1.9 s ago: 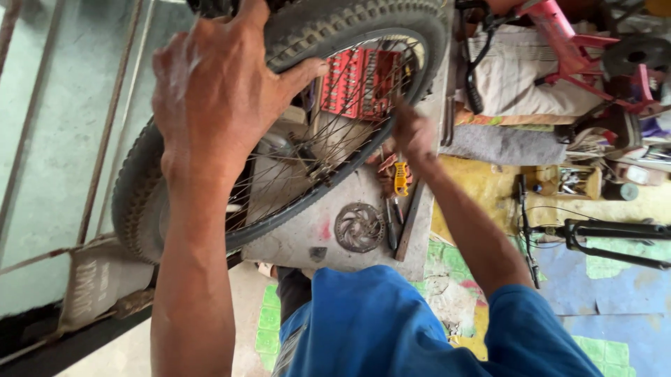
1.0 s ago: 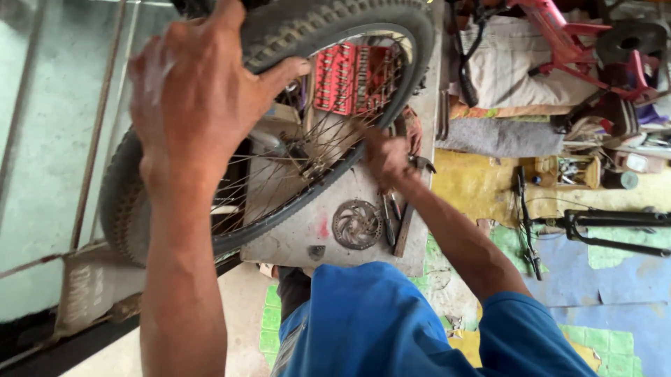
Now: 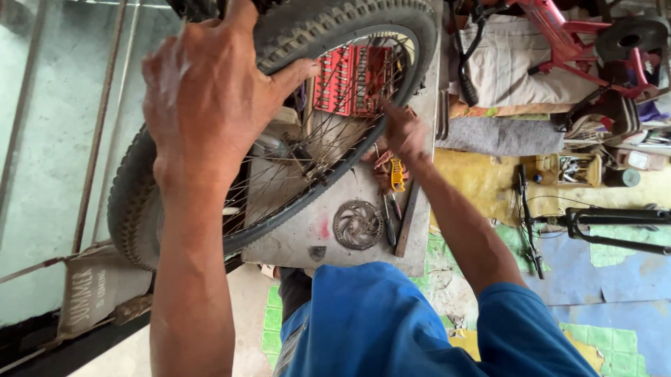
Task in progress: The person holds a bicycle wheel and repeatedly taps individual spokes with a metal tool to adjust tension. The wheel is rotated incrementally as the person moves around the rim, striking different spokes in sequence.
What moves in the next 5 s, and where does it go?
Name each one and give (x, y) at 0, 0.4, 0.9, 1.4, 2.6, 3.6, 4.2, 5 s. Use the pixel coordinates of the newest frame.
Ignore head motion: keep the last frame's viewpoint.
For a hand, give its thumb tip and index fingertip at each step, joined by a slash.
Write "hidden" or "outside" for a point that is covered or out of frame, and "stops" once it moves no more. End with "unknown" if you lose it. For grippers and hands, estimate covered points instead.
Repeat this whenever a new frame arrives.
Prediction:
small piece of sandpaper: (384, 104) (336, 142) (337, 145) (339, 145) (357, 129) (362, 124) (357, 136) (341, 151)
left hand: (306, 67)/(246, 11) (307, 66)/(241, 3) (307, 64)/outside (311, 67)/(255, 5) (291, 65)/(231, 6) (296, 65)/outside (296, 65)/(232, 3) (294, 76)/(229, 21)
right hand: (388, 120)/(376, 96) (349, 162)/(334, 142) (343, 162)/(338, 141) (348, 162)/(336, 137) (358, 144)/(350, 125) (366, 136)/(361, 114) (365, 149)/(360, 130) (356, 169)/(341, 149)

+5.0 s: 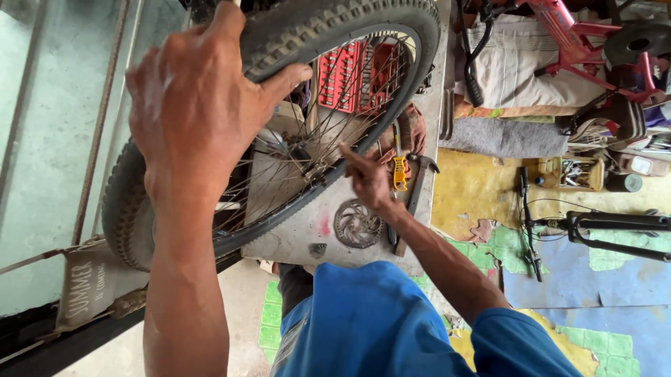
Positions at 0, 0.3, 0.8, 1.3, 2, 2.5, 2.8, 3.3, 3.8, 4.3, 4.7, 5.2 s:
bicycle wheel with knobby tire: (275, 139) (280, 150) (272, 155) (262, 157) (265, 140) (265, 136) (270, 137) (275, 143) (271, 142) (267, 142) (268, 135) (270, 137)
small piece of sandpaper: (344, 149) (371, 121) (368, 108) (339, 106) (388, 78) (363, 129) (365, 116) (333, 148) (360, 137) (381, 103) (371, 111) (375, 109)
left hand: (301, 72)/(236, 13) (307, 110)/(241, 81) (213, 200)/(161, 182) (238, 146)/(186, 129) (291, 73)/(219, 41) (285, 65)/(214, 30) (293, 63)/(223, 20) (310, 64)/outside (290, 70)/(222, 34) (287, 60)/(218, 9) (281, 54)/(219, 18) (292, 53)/outside
right hand: (358, 167)/(344, 147) (382, 130)/(371, 122) (379, 114)/(364, 106) (351, 123)/(340, 103) (398, 95)/(388, 77) (364, 134)/(356, 114) (375, 128)/(364, 109) (351, 157)/(336, 141) (367, 148)/(358, 128) (389, 115)/(377, 102) (375, 126)/(367, 108) (380, 122)/(373, 105)

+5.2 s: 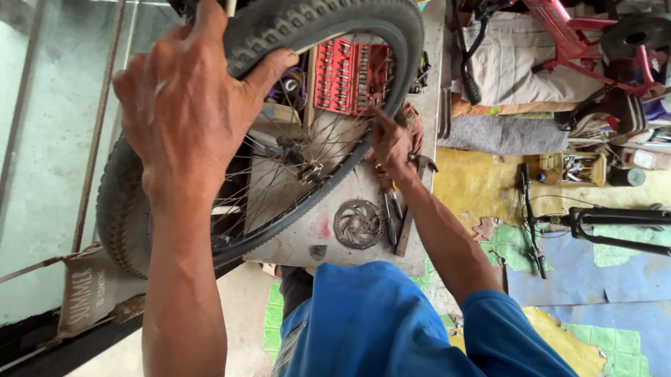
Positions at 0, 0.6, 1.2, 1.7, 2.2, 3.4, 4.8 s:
small piece of sandpaper: (372, 110) (367, 125) (384, 88) (351, 131) (345, 148) (336, 156) (365, 131)
left hand: (284, 58)/(216, 7) (289, 74)/(217, 31) (299, 73)/(219, 18) (304, 71)/(229, 12) (300, 68)/(227, 12) (292, 70)/(217, 9) (284, 79)/(216, 18)
right hand: (377, 123)/(370, 106) (371, 130)/(365, 112) (395, 93)/(387, 77) (369, 134)/(354, 119) (360, 155)/(351, 142) (345, 169)/(338, 151) (368, 146)/(359, 128)

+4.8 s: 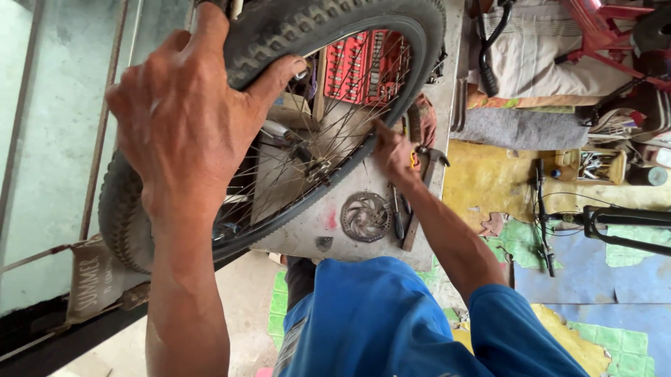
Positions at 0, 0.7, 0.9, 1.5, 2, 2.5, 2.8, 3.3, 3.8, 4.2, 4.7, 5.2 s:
yellow-handled wire brush: (411, 153) (411, 153) (411, 153) (411, 153) (411, 153) (411, 153) (408, 148) (422, 143) (403, 192) (357, 152) (367, 148) (370, 148)
small piece of sandpaper: (376, 124) (333, 155) (337, 152) (346, 150) (344, 154) (349, 197) (352, 222) stops
left hand: (294, 68)/(224, 2) (295, 61)/outside (285, 60)/outside (294, 90)/(217, 37) (295, 87)/(222, 33) (292, 62)/outside (313, 47)/outside (307, 42)/outside (266, 36)/outside (277, 36)/outside (277, 39)/outside (275, 38)/outside
right hand: (379, 137)/(370, 118) (339, 171)/(333, 155) (343, 161)/(335, 145) (351, 160)/(345, 145) (348, 157)/(342, 143) (376, 189)/(378, 184) (403, 150)/(415, 139) (430, 136)/(427, 135) (407, 208)/(404, 201) (368, 159)/(373, 155) (373, 151)/(375, 150) (377, 157)/(378, 153)

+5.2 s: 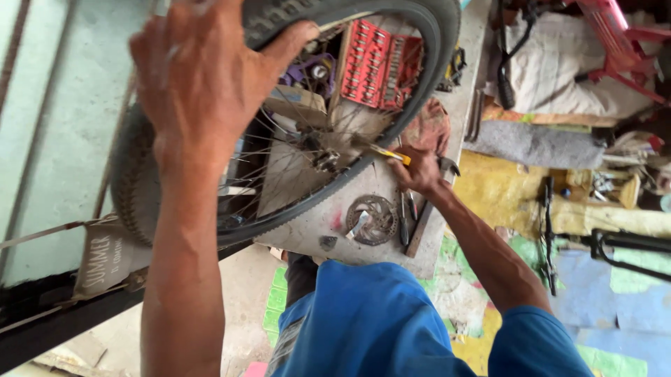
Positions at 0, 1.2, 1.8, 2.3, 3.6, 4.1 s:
bicycle wheel with knobby tire: (291, 126) (295, 136) (309, 154) (304, 148) (295, 129) (297, 129)
yellow-handled wire brush: (382, 152) (435, 159) (428, 152) (424, 155) (418, 159) (418, 159)
left hand: (301, 34)/outside (306, 108)/(236, 74) (336, 153)/(263, 109) (328, 122)/(257, 81) (319, 70)/outside (321, 79)/outside
right hand: (388, 161)/(389, 157) (423, 163)/(421, 174) (424, 150)/(432, 152) (413, 155)/(425, 152) (352, 180)/(344, 169) (363, 226)/(353, 215)

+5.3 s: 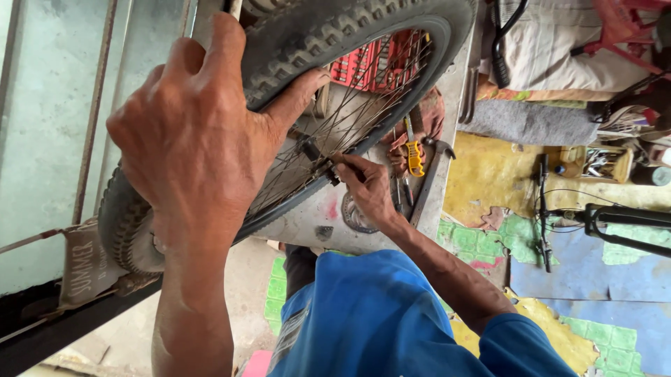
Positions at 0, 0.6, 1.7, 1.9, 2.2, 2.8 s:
small piece of sandpaper: (332, 160) (342, 156) (344, 171) (354, 150) (349, 154) (277, 174)
left hand: (315, 87)/(229, 9) (323, 60)/outside (304, 77)/(222, 7) (311, 67)/outside (315, 55)/outside (336, 3)/outside
right hand: (339, 169)/(334, 158) (342, 160)/(338, 151) (347, 174)/(340, 166) (355, 162)/(348, 152) (346, 157)/(341, 148) (344, 154)/(336, 141)

